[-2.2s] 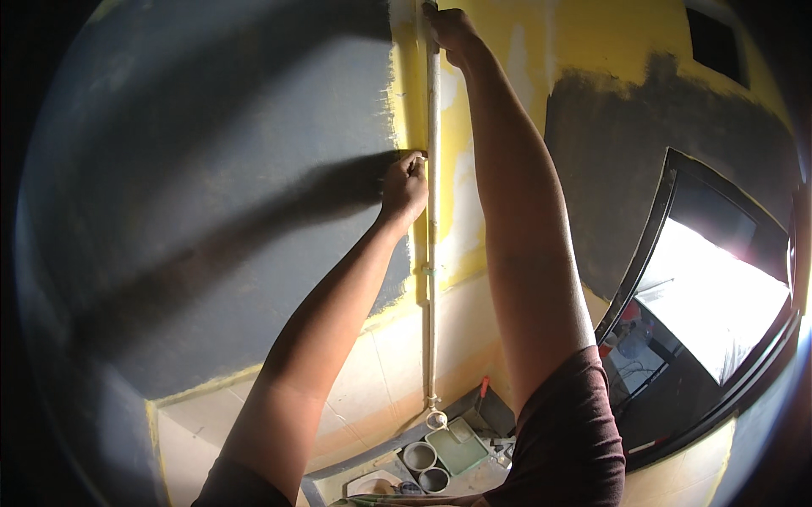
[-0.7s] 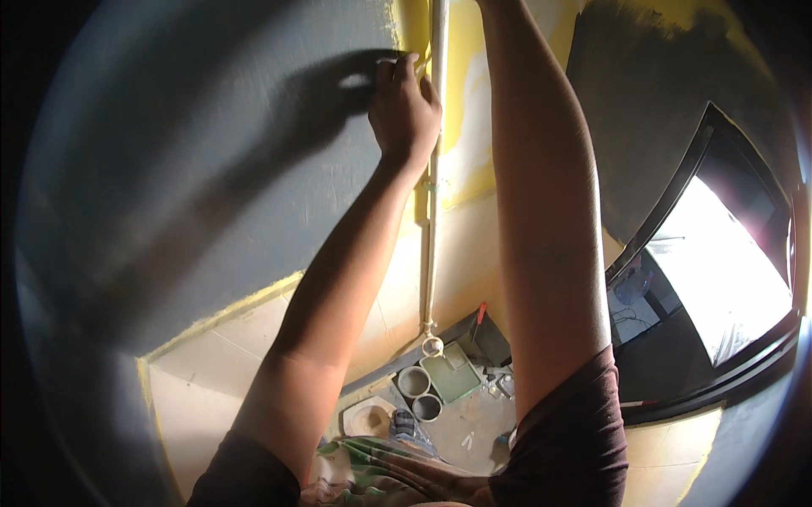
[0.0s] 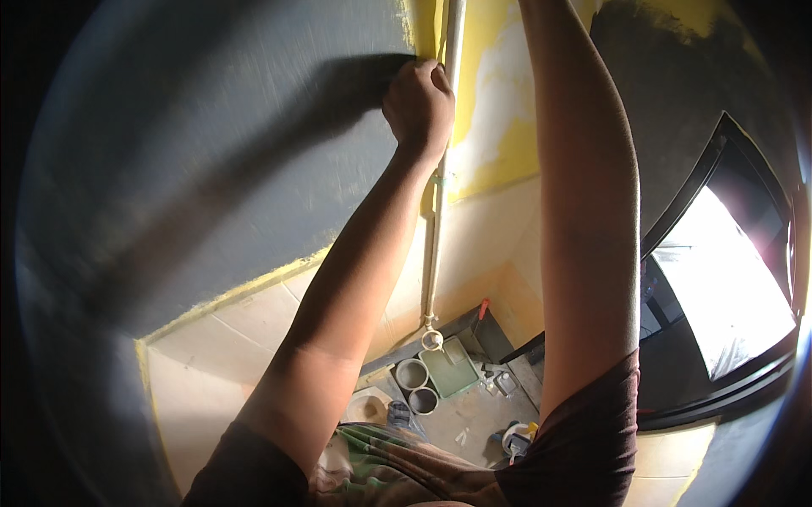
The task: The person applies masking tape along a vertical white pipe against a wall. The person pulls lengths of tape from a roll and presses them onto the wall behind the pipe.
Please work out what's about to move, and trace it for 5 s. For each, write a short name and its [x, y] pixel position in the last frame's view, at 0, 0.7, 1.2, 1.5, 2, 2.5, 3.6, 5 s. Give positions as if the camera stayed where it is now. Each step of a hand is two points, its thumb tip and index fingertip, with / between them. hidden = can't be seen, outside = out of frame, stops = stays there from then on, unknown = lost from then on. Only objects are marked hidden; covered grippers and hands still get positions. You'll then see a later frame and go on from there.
left hand: [439, 69]/[434, 72] [433, 66]/[432, 72] [462, 85]/[433, 81] [458, 89]/[436, 74] [461, 91]/[441, 62] [462, 114]/[441, 75] [434, 342]/[431, 310] unknown
right hand: outside outside outside outside outside/[454, 15] [453, 16]/[447, 30] outside unknown

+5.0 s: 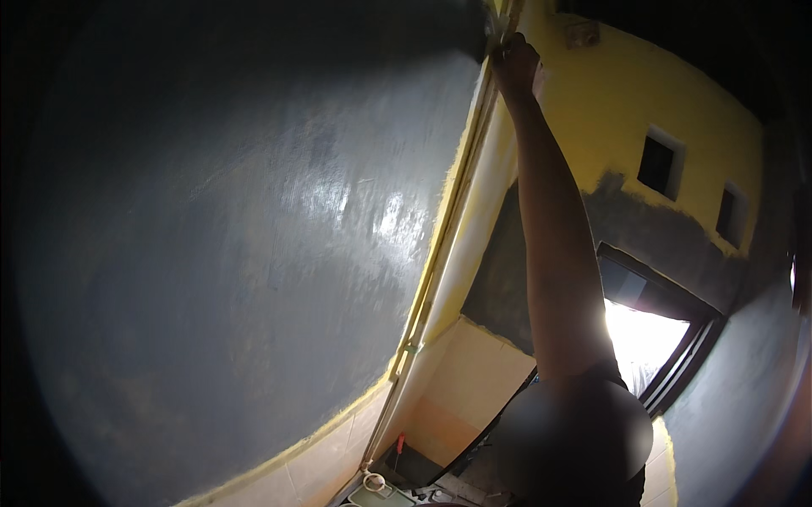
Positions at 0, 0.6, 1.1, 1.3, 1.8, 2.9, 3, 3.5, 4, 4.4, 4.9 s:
right hand: [498, 45]/[510, 46] [498, 34]/[508, 32] [502, 32]/[528, 29] [506, 27]/[531, 27] [497, 50]/[512, 50] [519, 27]/[511, 27] [518, 31]/[510, 29] [509, 58]/[500, 57] [503, 35]/[499, 50] [509, 12]/[503, 33] [503, 22]/[490, 39]

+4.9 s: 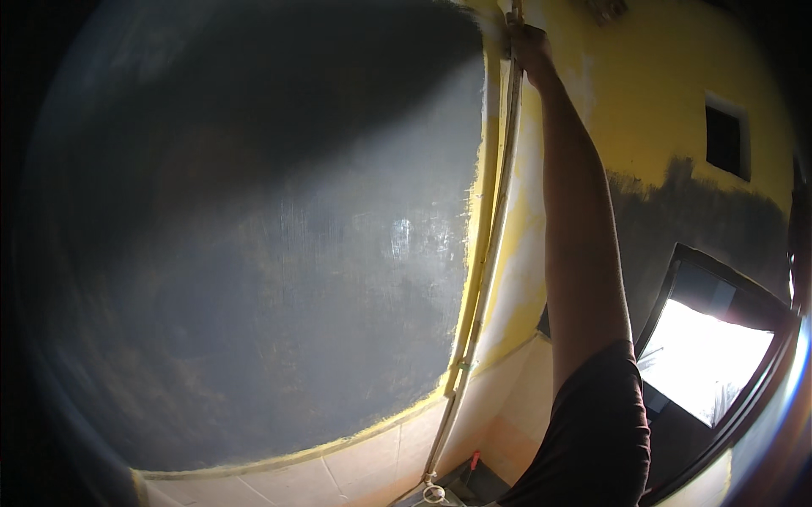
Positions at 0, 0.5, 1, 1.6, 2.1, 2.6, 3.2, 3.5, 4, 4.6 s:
roll of cream masking tape: [434, 494] [434, 494] [434, 494] [434, 494] [439, 495] [434, 493] outside [435, 504] outside outside
left hand: outside outside outside outside outside outside outside outside outside outside/[332, 489]
right hand: [510, 16]/[508, 38] [572, 81]/[564, 91] outside outside [427, 492]/[433, 485] [428, 498]/[441, 487] outside outside/[435, 490] outside/[481, 489] outside/[411, 499]

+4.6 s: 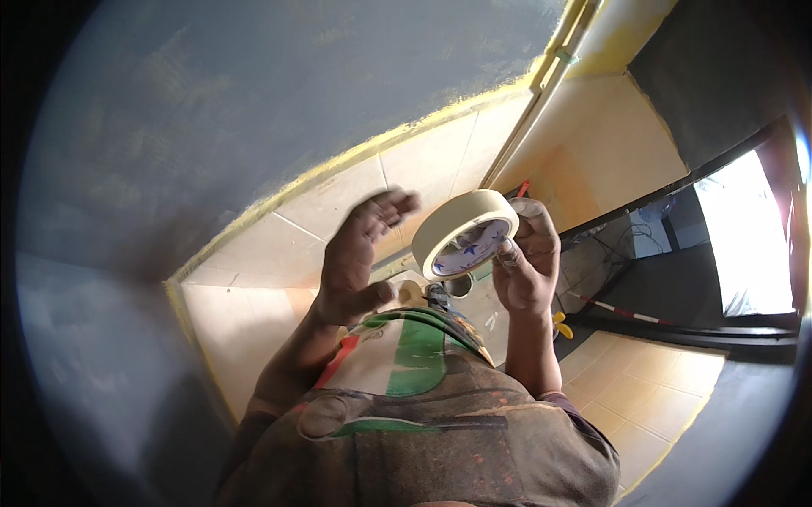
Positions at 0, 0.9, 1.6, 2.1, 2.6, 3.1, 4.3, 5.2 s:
roll of cream masking tape: [464, 234] [380, 196] [387, 225] [396, 248] [379, 278] [409, 285] [407, 275] [382, 244]
left hand: [399, 290]/[396, 191] [319, 238]/[361, 178] [340, 242]/[367, 226] [348, 249]/[357, 261] [346, 330]/[360, 272] [429, 348]/[408, 325] [405, 332]/[395, 290] [379, 260]/[373, 244]
right hand: [503, 243]/[505, 205] [419, 271]/[444, 219] [409, 280]/[452, 223] [419, 298]/[454, 240] [434, 289]/[440, 252] [468, 295]/[467, 265] [552, 317]/[552, 275] [675, 268]/[678, 260]

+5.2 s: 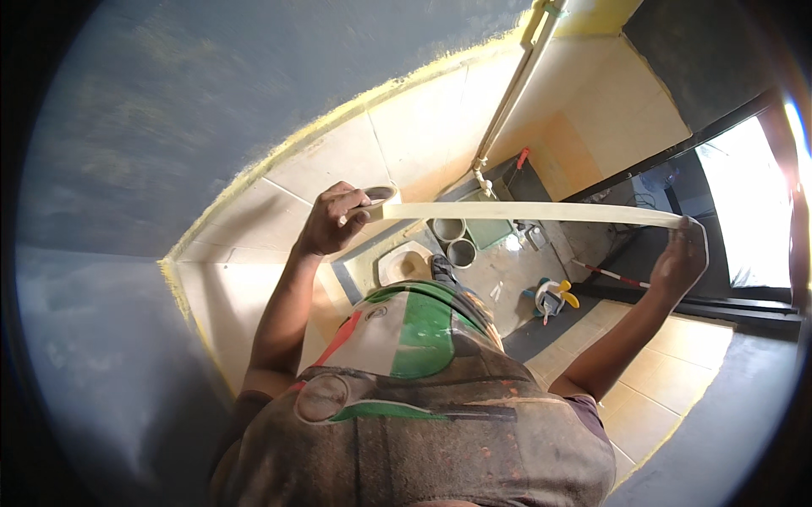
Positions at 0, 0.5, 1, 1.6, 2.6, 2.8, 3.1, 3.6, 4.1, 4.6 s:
roll of cream masking tape: [374, 203] [380, 211] [364, 226] [437, 190] [486, 182] [508, 208] [490, 194] [481, 187] stops
long strip of masking tape: [539, 212] [561, 219] [547, 225] [531, 198] [579, 249] [562, 251] [559, 247] [582, 228] [663, 168] hidden
left hand: [372, 217]/[366, 205] [368, 214]/[374, 203] [368, 228]/[385, 218] [445, 192]/[444, 188] [492, 200]/[496, 189] [495, 217]/[499, 215] [483, 204]/[484, 204] [464, 213]/[467, 204] [622, 176]/[628, 120] unknown
right hand: [681, 224]/[684, 216] [733, 239]/[728, 244] [724, 219]/[723, 226] [585, 156]/[593, 143] [700, 276]/[695, 263] [642, 277]/[637, 274] [599, 274]/[594, 274] [608, 259]/[608, 256] [666, 108]/[687, 70] unknown

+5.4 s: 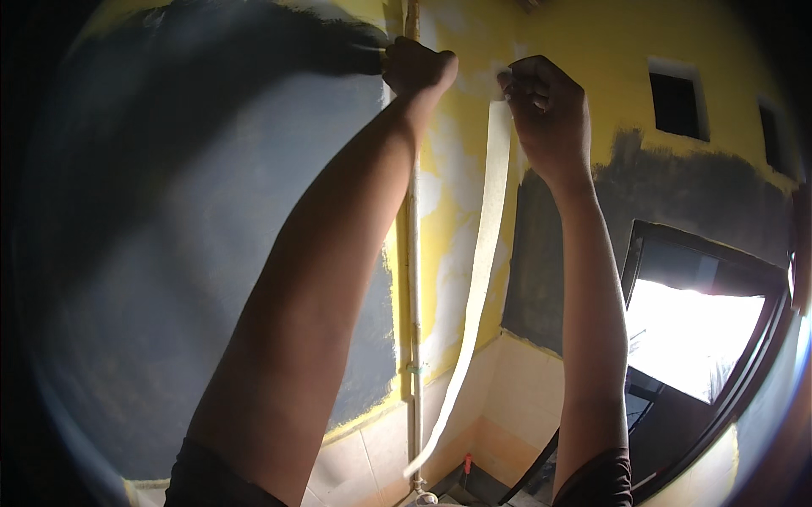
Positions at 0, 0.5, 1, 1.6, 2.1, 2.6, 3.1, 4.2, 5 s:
long strip of masking tape: [480, 279] [486, 269] [493, 228] [486, 214] [504, 223] [465, 218] [442, 222] [430, 225] [417, 243]
left hand: [441, 56]/[406, 51] [423, 34]/[417, 34] [416, 11]/[428, 20] [415, 8]/[424, 17] [414, 32]/[417, 33] [418, 26]/[426, 28] [420, 24]/[433, 26] [425, 30]/[429, 22] [402, 18]/[402, 27]
right hand: [513, 76]/[510, 82] [483, 52]/[481, 57] [417, 8]/outside [408, 11]/outside [427, 9]/outside [428, 23]/[428, 22] [431, 13]/[426, 15] [416, 11]/[410, 25] [409, 12]/[404, 34]

